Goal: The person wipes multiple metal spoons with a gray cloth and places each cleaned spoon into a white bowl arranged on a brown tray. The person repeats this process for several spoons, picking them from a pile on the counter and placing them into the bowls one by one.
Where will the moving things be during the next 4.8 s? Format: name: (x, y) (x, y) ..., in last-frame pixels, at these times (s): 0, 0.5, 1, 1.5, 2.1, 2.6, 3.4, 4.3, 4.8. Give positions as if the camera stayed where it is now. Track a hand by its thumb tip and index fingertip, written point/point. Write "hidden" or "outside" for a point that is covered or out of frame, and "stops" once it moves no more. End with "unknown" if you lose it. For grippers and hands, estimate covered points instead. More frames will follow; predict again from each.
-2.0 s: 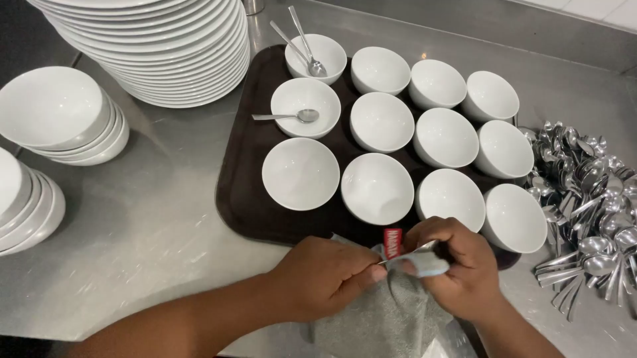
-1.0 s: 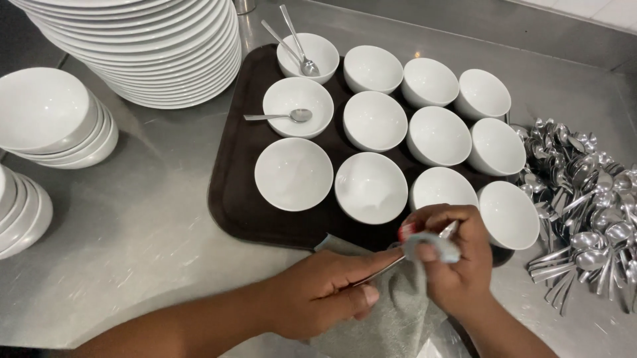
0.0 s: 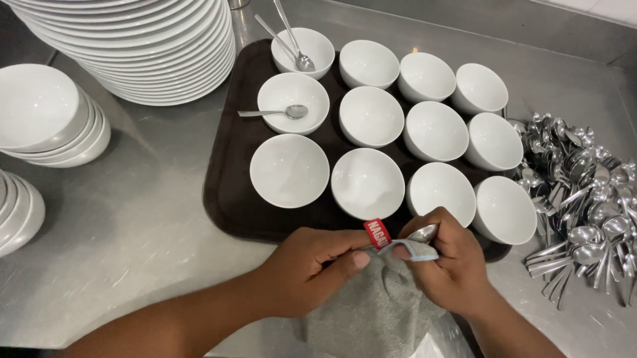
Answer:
small metal spoon: (396, 242) (397, 238) (394, 245) (392, 250) (376, 259) (374, 255) (384, 251) (362, 253) (375, 250)
left hand: (365, 258)/(392, 243) (368, 256)/(366, 231) (367, 268)/(351, 283) (365, 271)/(345, 281) (363, 270)/(350, 279) (364, 264)/(343, 278) (360, 266)/(374, 263) (365, 259)/(331, 278) (364, 262)/(340, 276)
right hand: (397, 248)/(408, 241) (400, 256)/(418, 232) (405, 240)/(405, 238) (393, 250)/(397, 254) (399, 241)/(391, 258) (401, 236)/(395, 261) (385, 255)/(385, 250) (395, 250)/(389, 237) (392, 250)/(390, 238)

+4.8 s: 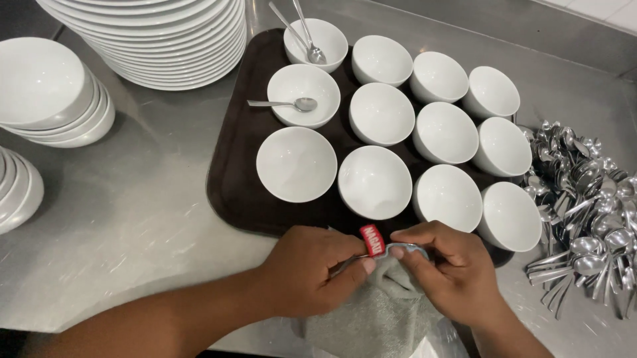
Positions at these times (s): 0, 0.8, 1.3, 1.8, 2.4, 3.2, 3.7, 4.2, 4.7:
gray cloth with red tag: (373, 310) (374, 303) (376, 304) (384, 299) (365, 341) (367, 340) (362, 337) (361, 321) (381, 335)
small metal spoon: (380, 251) (386, 240) (380, 254) (364, 216) (288, 78) (287, 101) (292, 102) (281, 98) (281, 98)
left hand: (369, 263)/(344, 275) (366, 252)/(364, 250) (371, 265)/(371, 257) (353, 225)/(349, 228) (295, 71)/(279, 84) (288, 93)/(268, 102) (307, 84)/(265, 113) (585, 221)/(581, 195) (563, 259)/(544, 266)
right hand: (397, 251)/(395, 239) (412, 233)/(409, 225) (414, 235)/(412, 245) (434, 228)/(422, 206) (344, 309)/(350, 310) (351, 311)/(360, 310) (350, 316)/(359, 309) outside/(367, 316) (408, 349)/(400, 333)

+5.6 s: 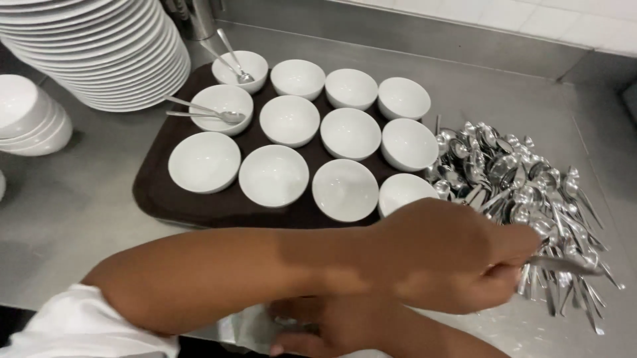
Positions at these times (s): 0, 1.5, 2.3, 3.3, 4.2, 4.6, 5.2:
gray cloth with red tag: (274, 323) (269, 274) (263, 262) (278, 270) (285, 278) (279, 286) (267, 281)
small metal spoon: (549, 263) (241, 242) (250, 227) (266, 221) (262, 237) (259, 244) (268, 220)
left hand: (497, 269)/(486, 265) (241, 242)/(208, 251) (236, 229)/(235, 244) (241, 230)/(236, 248) (244, 237)/(224, 253) (249, 245)/(253, 247) (228, 220)/(239, 216)
right hand: (280, 348)/(272, 311) (270, 248)/(272, 214) (279, 210)/(283, 230) (302, 211)/(306, 208) (314, 220)/(314, 220) (291, 229)/(299, 229) (270, 252)/(300, 218)

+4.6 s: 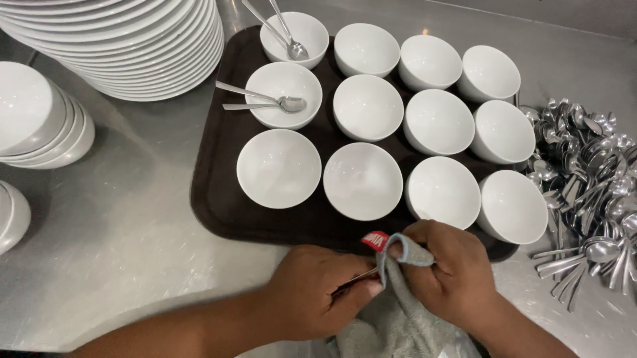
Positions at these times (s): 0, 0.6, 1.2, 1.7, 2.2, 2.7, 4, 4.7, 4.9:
gray cloth with red tag: (396, 316) (395, 319) (402, 322) (398, 315) (395, 315) (398, 317) (407, 306) (394, 315) (390, 325)
small metal spoon: (370, 272) (395, 252) (398, 271) (391, 271) (389, 262) (390, 263) (399, 263) (416, 257) (426, 253)
left hand: (377, 285)/(373, 281) (371, 268)/(366, 253) (371, 285)/(371, 302) (368, 270)/(378, 302) (369, 291)/(368, 296) (374, 284)/(356, 303) (369, 286)/(384, 285) (383, 305)/(355, 298) (380, 314)/(361, 296)
right hand: (399, 249)/(402, 245) (391, 285)/(416, 240) (373, 292)/(419, 259) (431, 251)/(413, 268) (403, 253)/(404, 245) (398, 252)/(408, 248) (444, 227)/(424, 240) (375, 286)/(365, 276) (400, 266)/(378, 249)

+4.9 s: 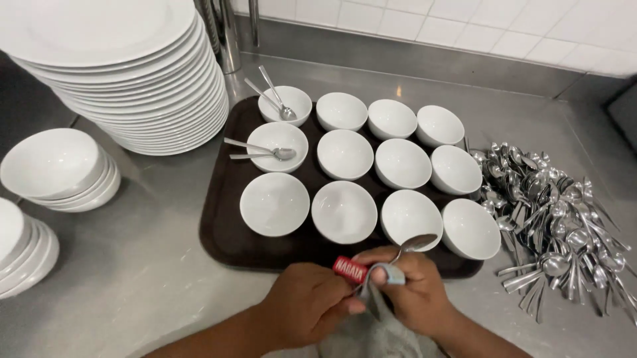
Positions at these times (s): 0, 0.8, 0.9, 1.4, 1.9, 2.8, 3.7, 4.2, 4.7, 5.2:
gray cloth with red tag: (370, 326) outside outside outside outside (341, 353) (360, 328) (354, 299) (361, 313) (366, 318)
small metal spoon: (393, 259) (283, 291) (282, 296) (289, 284) (281, 281) (297, 283) (353, 284) (352, 279) (344, 280) (341, 281)
left hand: (358, 308)/(344, 299) (287, 309)/(289, 319) (284, 317)/(295, 303) (276, 304)/(265, 333) (272, 312)/(264, 331) (283, 310)/(286, 282) (343, 303)/(355, 291) (338, 301)/(346, 293) (331, 294)/(344, 277) (333, 296)/(351, 273)
right hand: (374, 272)/(357, 263) (279, 287)/(301, 289) (282, 296)/(293, 290) (288, 288)/(305, 296) (279, 294)/(286, 294) (283, 285)/(307, 299) (369, 287)/(354, 278) (351, 281)/(347, 270) (360, 262)/(363, 269) (374, 258)/(373, 276)

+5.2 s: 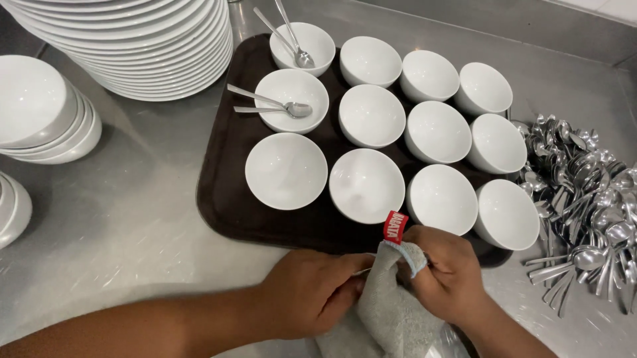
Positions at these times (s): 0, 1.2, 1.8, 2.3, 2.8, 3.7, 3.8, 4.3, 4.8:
gray cloth with red tag: (393, 313) (385, 308) (375, 311) (377, 323) (383, 321) (373, 329) (374, 331) (366, 336) (378, 325)
small metal spoon: (366, 270) (373, 257) (365, 257) (381, 269) (362, 281) (375, 277) (381, 284) (379, 278) hidden
left hand: (357, 287)/(379, 262) (343, 283)/(338, 289) (358, 273)/(362, 250) (354, 285)/(360, 273) (353, 296)/(342, 294) (349, 300)/(348, 299) (348, 307)/(333, 305) (347, 338)/(375, 271) (345, 318)/(338, 295)
right hand: (406, 248)/(403, 266) (421, 238)/(411, 226) (401, 241)/(387, 245) (391, 265)/(390, 253) (411, 253)/(402, 259) (391, 283)/(389, 269) (367, 291)/(378, 278) (351, 292)/(379, 249) (399, 259)/(378, 263)

